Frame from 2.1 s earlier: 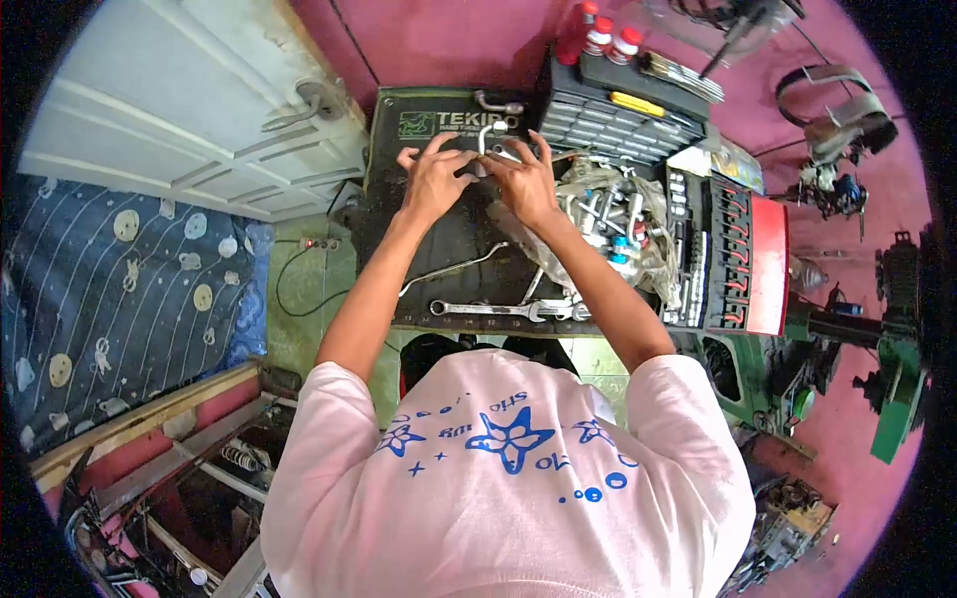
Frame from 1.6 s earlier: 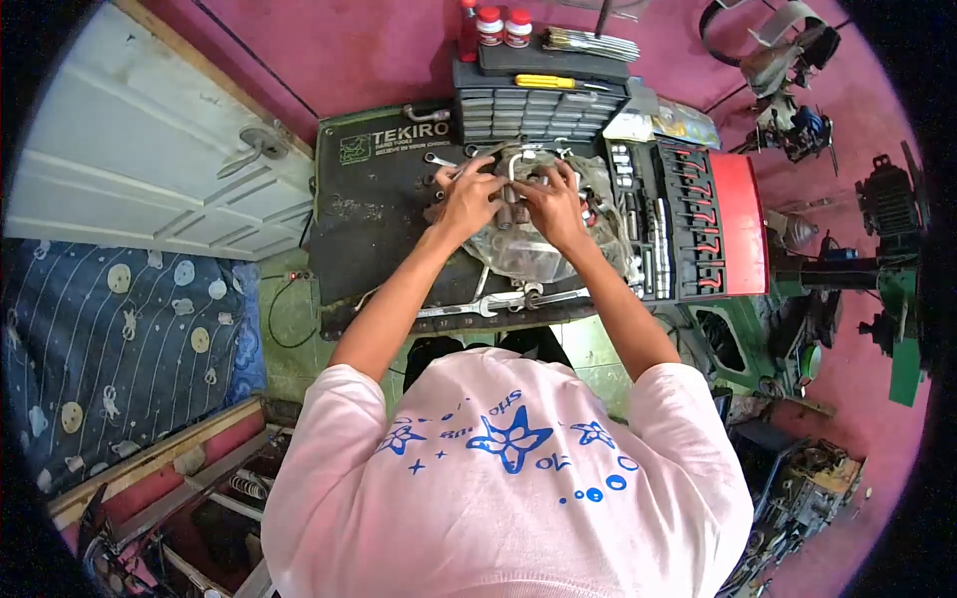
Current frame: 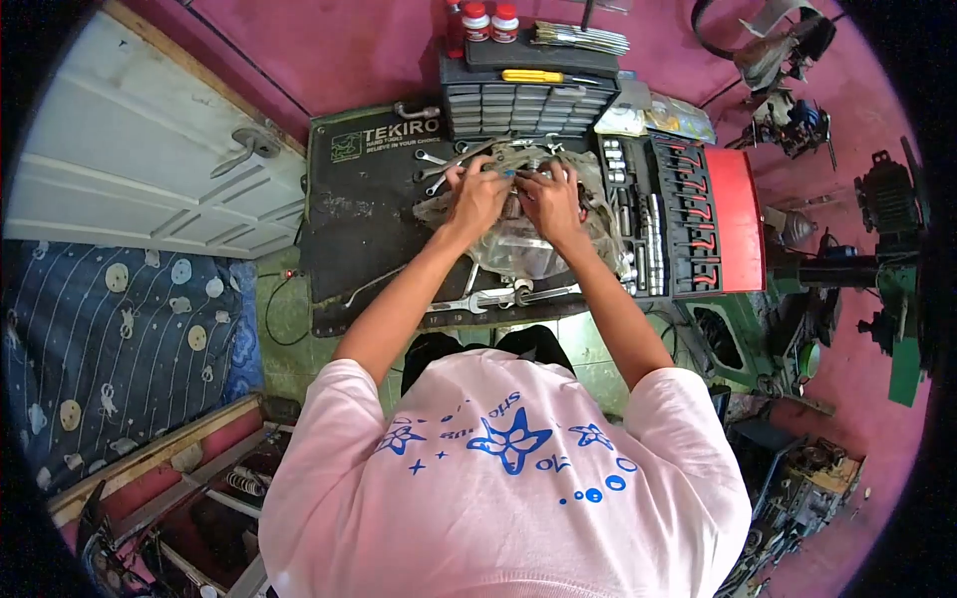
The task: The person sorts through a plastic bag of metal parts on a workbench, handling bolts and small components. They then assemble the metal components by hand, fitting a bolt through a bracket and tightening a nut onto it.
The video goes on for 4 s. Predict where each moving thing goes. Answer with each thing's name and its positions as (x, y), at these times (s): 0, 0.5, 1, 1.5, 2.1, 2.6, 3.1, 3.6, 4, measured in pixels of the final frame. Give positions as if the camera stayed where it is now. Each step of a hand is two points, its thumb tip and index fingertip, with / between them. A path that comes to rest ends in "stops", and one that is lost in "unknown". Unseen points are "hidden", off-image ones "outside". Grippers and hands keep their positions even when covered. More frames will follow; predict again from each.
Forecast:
clear plastic bag of metal parts: (520, 232) (520, 232) (520, 232) (520, 232) (520, 232) (520, 232) (520, 232) (520, 232) (528, 212)
dull L-shaped socket wrench: (416, 114) (416, 114) (402, 104) (407, 107) (384, 126) (454, 147) (515, 177) (516, 177) hidden
left hand: (506, 189)/(511, 181) (392, 138)/(398, 134) (390, 123)/(405, 113) (392, 124)/(402, 117) (369, 139)/(375, 135) (438, 164)/(446, 156) (508, 202)/(510, 199) (492, 198)/(498, 190) (459, 192)/(463, 184)
right hand: (522, 194)/(518, 180) (410, 143)/(409, 130) (408, 126)/(418, 119) (411, 127)/(417, 126) (391, 135)/(395, 132) (471, 158)/(469, 156) (530, 196)/(521, 189) (541, 186)/(531, 176) (598, 199)/(598, 191)

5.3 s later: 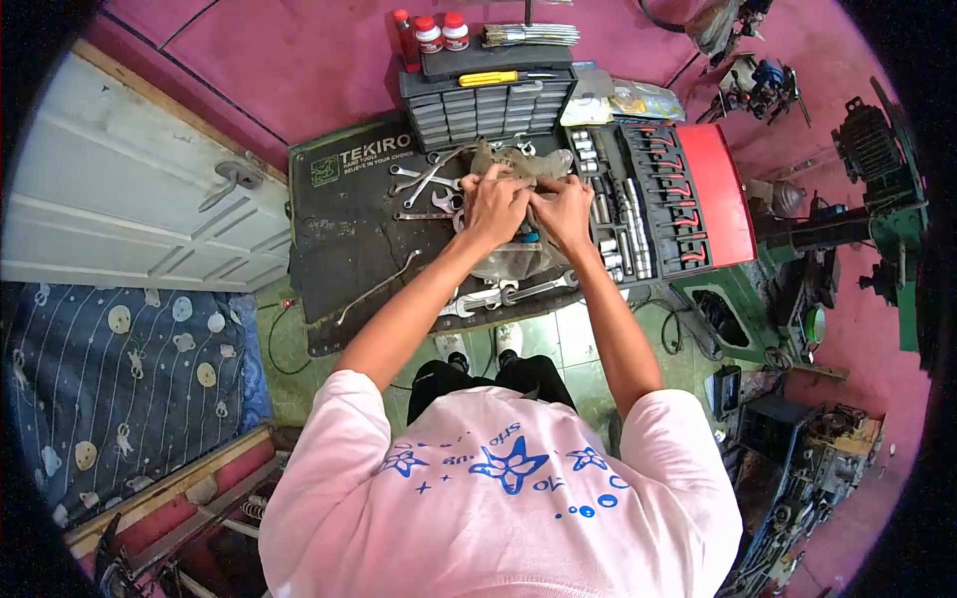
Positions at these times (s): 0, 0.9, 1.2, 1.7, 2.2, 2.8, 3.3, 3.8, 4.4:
clear plastic bag of metal parts: (519, 232) (515, 226) (521, 215) (531, 207) (471, 170) (355, 176) (331, 169) (343, 185) (350, 188)
left hand: (525, 190)/(528, 185) (524, 181)/(535, 177) (525, 152)/(536, 149) (518, 141)/(530, 135) (440, 127)/(439, 114) (308, 147)/(302, 141) (281, 151)/(284, 140) (305, 164)/(307, 151) (432, 158)/(435, 152)
right hand: (527, 193)/(537, 185) (542, 195)/(547, 192) (560, 165)/(560, 156) (560, 147)/(554, 138) (482, 114)/(468, 101) (323, 129)/(314, 116) (298, 129)/(295, 125) (318, 161)/(314, 150) (446, 159)/(440, 147)

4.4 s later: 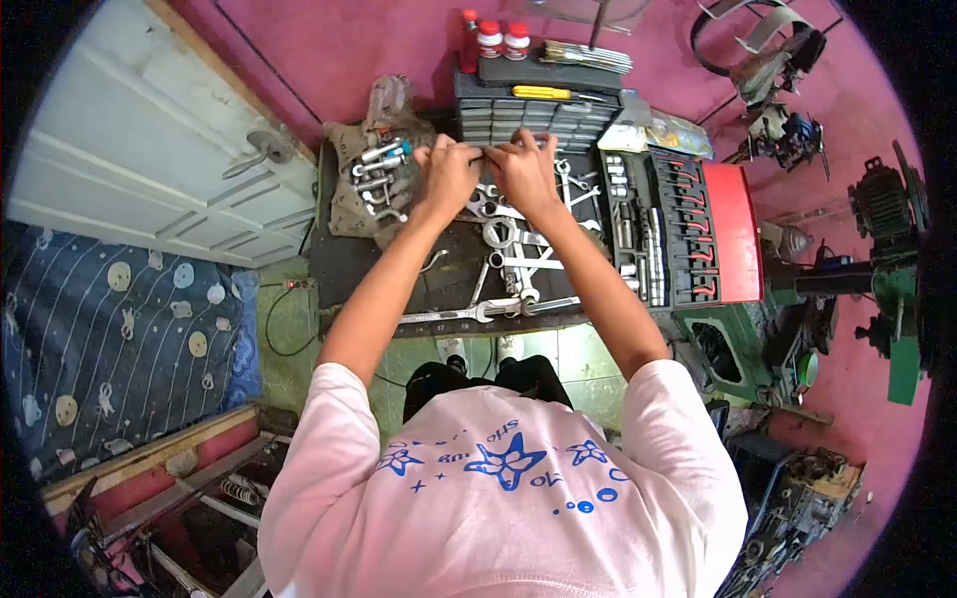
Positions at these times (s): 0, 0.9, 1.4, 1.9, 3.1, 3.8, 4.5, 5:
dirty olive rag: (595, 250) (595, 250) (595, 250) (595, 250) (595, 250) (595, 250) (576, 237) (590, 245)
left hand: (476, 162)/(480, 156) (573, 176)/(574, 176) (581, 174)/(580, 170) (586, 164)/(586, 164) (367, 198)/(372, 197) (470, 234)/(469, 228) (515, 251)/(516, 247) (505, 244)/(503, 237)
right hand: (492, 165)/(487, 152) (593, 179)/(590, 181) (600, 170)/(596, 167) (620, 165)/(617, 159) (400, 186)/(406, 187) (490, 227)/(480, 219) (573, 248)/(569, 236) (602, 261)/(591, 237)

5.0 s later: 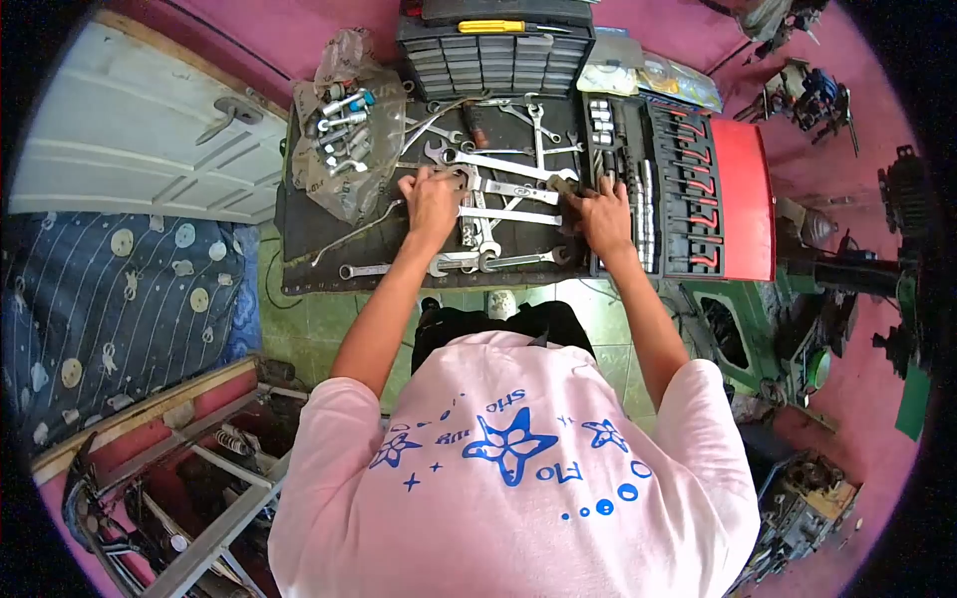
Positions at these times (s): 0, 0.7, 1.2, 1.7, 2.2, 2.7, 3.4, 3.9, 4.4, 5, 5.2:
large wide-handled steel wrench: (513, 190) (469, 179) (459, 185) (457, 185) (469, 187) (471, 188) (484, 189) (486, 187) (507, 187) (507, 195) (505, 200)
dirty olive rag: (567, 197) (482, 172) (463, 180) (463, 181) (492, 183) (498, 193) (467, 184) (510, 191) (557, 190) (542, 190) (542, 197)
left hand: (463, 193)/(461, 185) (444, 196)/(447, 189) (442, 197)/(442, 191) (441, 199)/(443, 193) (444, 200)/(445, 196) (448, 200)/(452, 197) (446, 204)/(451, 203) (449, 204)/(455, 202) (447, 195)/(452, 191) (455, 177)/(459, 174) (456, 180)/(459, 176)
right hand: (576, 215)/(563, 187) (482, 187)/(477, 179) (466, 194)/(459, 181) (467, 201)/(462, 190) (492, 189)/(488, 178) (506, 200)/(505, 186) (468, 211)/(462, 191) (513, 204)/(512, 185) (561, 192)/(561, 177) (542, 200)/(542, 186) (543, 207)/(548, 192)

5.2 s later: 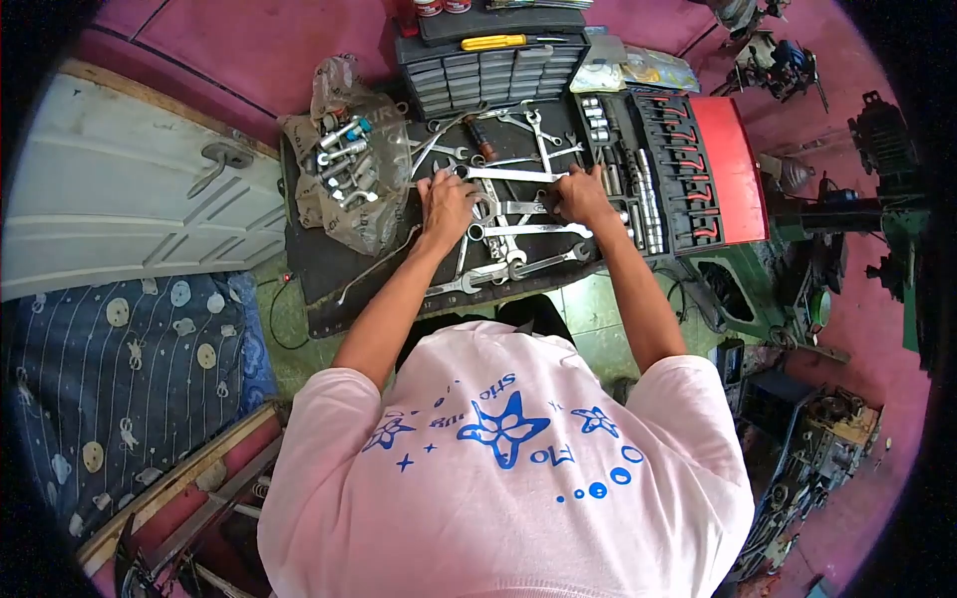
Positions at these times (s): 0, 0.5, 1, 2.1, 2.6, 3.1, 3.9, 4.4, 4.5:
large wide-handled steel wrench: (519, 208) (521, 193) (507, 204) (477, 198) (499, 198) (519, 199) (482, 194) (509, 175) (523, 174)
dirty olive rag: (552, 199) (558, 191) (526, 205) (483, 199) (525, 207) (559, 204) (576, 194) stops
left hand: (472, 197)/(475, 192) (482, 202)/(482, 199) (483, 219)/(482, 210) (466, 213)/(466, 206) (479, 212)/(481, 204) (481, 213)/(484, 206) (484, 208)/(476, 201) (494, 162)/(485, 150) (492, 139)/(484, 125)
right hand: (556, 209)/(559, 194) (572, 209)/(568, 195) (532, 216)/(522, 199) (488, 214)/(484, 204) (527, 209)/(525, 202) (564, 219)/(561, 206) (495, 192)/(482, 184) (508, 157)/(508, 149) (510, 140)/(509, 126)

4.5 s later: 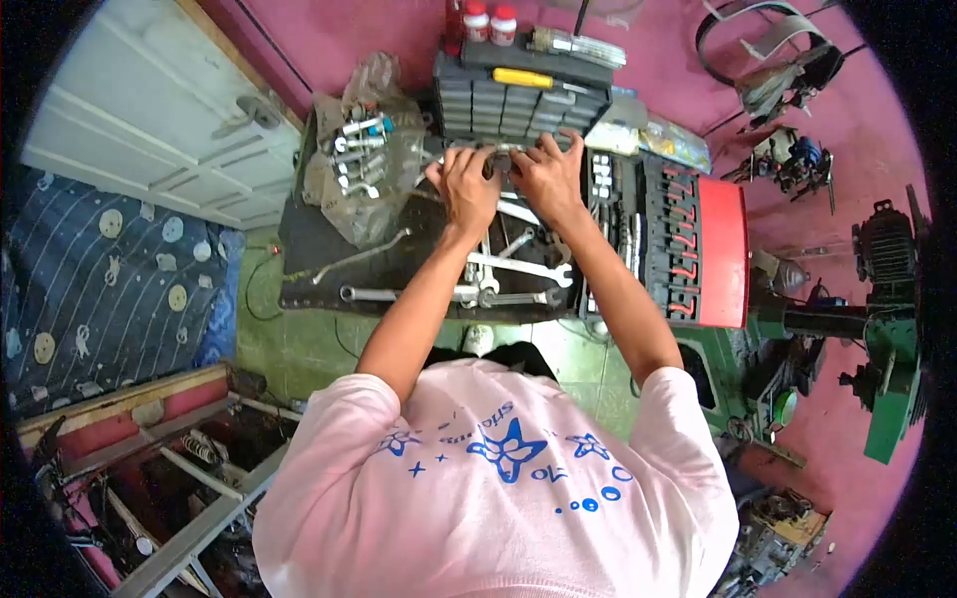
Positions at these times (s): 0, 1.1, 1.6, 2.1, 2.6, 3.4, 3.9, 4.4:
large wide-handled steel wrench: (514, 206) outside outside outside outside hidden hidden hidden

